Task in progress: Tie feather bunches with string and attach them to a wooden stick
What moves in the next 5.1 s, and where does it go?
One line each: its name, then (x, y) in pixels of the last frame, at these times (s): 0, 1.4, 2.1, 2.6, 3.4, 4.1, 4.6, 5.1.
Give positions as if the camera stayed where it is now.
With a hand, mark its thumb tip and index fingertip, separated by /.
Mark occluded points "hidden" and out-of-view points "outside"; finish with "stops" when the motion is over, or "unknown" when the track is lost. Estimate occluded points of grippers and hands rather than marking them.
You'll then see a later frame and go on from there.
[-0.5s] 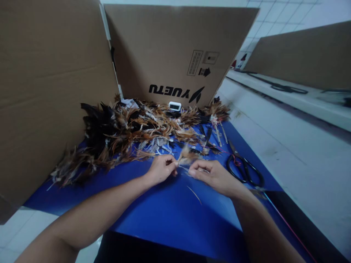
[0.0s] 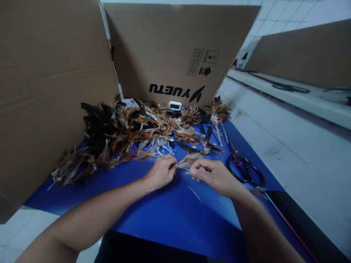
small brown feather bunch: (188, 161) (199, 171) (193, 174) (194, 160) (196, 163) (188, 156) stops
white string: (185, 169) (188, 169) (188, 169) (182, 167) (184, 166) (179, 160) stops
left hand: (176, 165)/(176, 172) (188, 172)/(186, 178) (179, 173)/(180, 177) (181, 163)/(180, 170) (185, 167)/(184, 172) (177, 160)/(177, 167) (177, 166)/(178, 170) (179, 168)/(179, 171)
right hand: (191, 170)/(192, 176) (189, 165)/(190, 167) (194, 166)/(192, 169) (185, 173)/(184, 175) (190, 166)/(187, 167) (184, 165)/(179, 164) (182, 164)/(182, 171) (183, 164)/(191, 175)

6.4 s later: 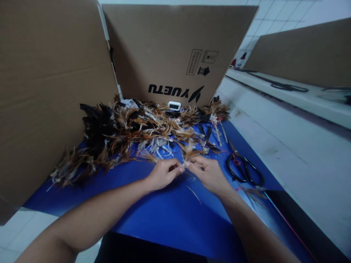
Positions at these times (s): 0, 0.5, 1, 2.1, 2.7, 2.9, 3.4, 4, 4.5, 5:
small brown feather bunch: (189, 156) (192, 156) (191, 156) (186, 158) (186, 158) (186, 158) (185, 158) (183, 161) (183, 166) (184, 173)
left hand: (184, 169)/(181, 172) (181, 166)/(182, 170) (183, 171)/(184, 176) (180, 161)/(180, 164) (180, 162)/(182, 163) (180, 161)/(182, 163) (179, 159)/(179, 163) (181, 161)/(179, 165) (181, 160)/(179, 164) (184, 164)/(179, 164)
right hand: (186, 162)/(195, 172) (188, 161)/(194, 170) (188, 161)/(196, 170) (184, 164)/(190, 171) (184, 163)/(189, 170) (184, 164)/(188, 169) (182, 165)/(188, 170) (181, 166)/(185, 173) (185, 167)/(189, 172) (188, 167)/(189, 171)

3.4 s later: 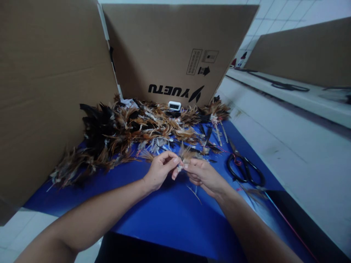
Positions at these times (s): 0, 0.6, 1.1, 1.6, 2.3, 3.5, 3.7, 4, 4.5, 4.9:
small brown feather bunch: (185, 159) (184, 161) (183, 167) (185, 173) (187, 179) (187, 179) (187, 180) (187, 182) (188, 179) (186, 177)
white string: (181, 167) (181, 169) (183, 170) (184, 172) (185, 174) (185, 171) (184, 171) (184, 171) (185, 165) (184, 157)
left hand: (180, 159)/(180, 163) (181, 161)/(180, 165) (181, 161)/(179, 164) (184, 164)/(179, 165) (190, 174)/(184, 173) (188, 171)/(183, 171) (189, 172)/(184, 173) (190, 174)/(185, 175) (187, 169)/(182, 170) (183, 165)/(180, 165)
right hand: (183, 165)/(188, 170) (182, 166)/(186, 173) (185, 167)/(189, 172) (188, 167)/(189, 171) (189, 165)/(187, 169) (188, 165)/(187, 169) (188, 166)/(186, 169) (187, 167)/(186, 170) (191, 161)/(189, 164) (188, 168)/(187, 169)

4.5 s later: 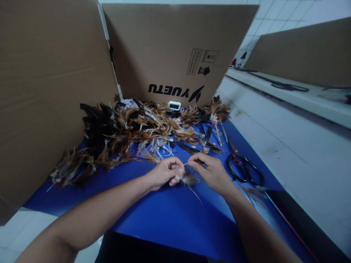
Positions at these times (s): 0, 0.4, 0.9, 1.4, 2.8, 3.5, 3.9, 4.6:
white string: (185, 164) (184, 157) (185, 158) stops
right hand: (191, 161)/(189, 163) (188, 167)/(187, 169) (184, 172)/(184, 171) (184, 172)/(186, 175) (187, 172)/(190, 175) (187, 172)/(189, 170) (188, 167)/(192, 170) (186, 169)/(189, 172)

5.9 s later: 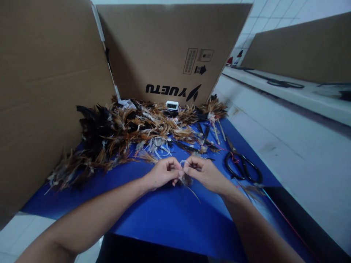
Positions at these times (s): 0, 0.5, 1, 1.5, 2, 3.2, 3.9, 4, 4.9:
left hand: (186, 173)/(179, 172) (187, 171)/(181, 170) (185, 167)/(181, 168) (184, 167)/(180, 166) (183, 166)/(179, 165) (181, 164)/(177, 163) (183, 165)/(179, 164) (183, 165)/(179, 164) (184, 167)/(179, 169)
right hand: (184, 168)/(186, 172) (183, 166)/(188, 171) (184, 166)/(186, 170) (182, 166)/(185, 170) (184, 166)/(182, 167) (184, 165)/(179, 170) (184, 167)/(184, 170) (184, 167)/(184, 171) (184, 167)/(186, 173)

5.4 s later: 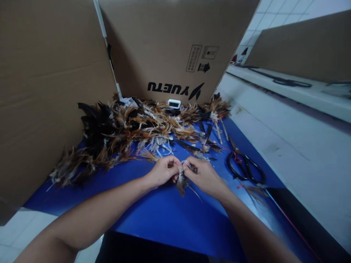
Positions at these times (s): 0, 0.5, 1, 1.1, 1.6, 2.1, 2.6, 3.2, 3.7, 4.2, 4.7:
small brown feather bunch: (182, 183) (182, 183) (181, 185) (182, 185) (183, 185) (184, 184) (185, 181) (185, 180) (187, 172) (186, 172) (188, 179)
white string: (183, 162) (183, 161) (183, 163) (183, 163) (183, 160) (184, 158) (182, 156) stops
right hand: (185, 167)/(187, 173) (186, 166)/(188, 172) (186, 167)/(187, 172) (186, 168)/(188, 173) (186, 164)/(185, 168) (190, 165)/(186, 162) (185, 166)/(182, 166) (184, 168)/(182, 170) (186, 165)/(184, 170) (188, 164)/(186, 167) (184, 166)/(184, 170)

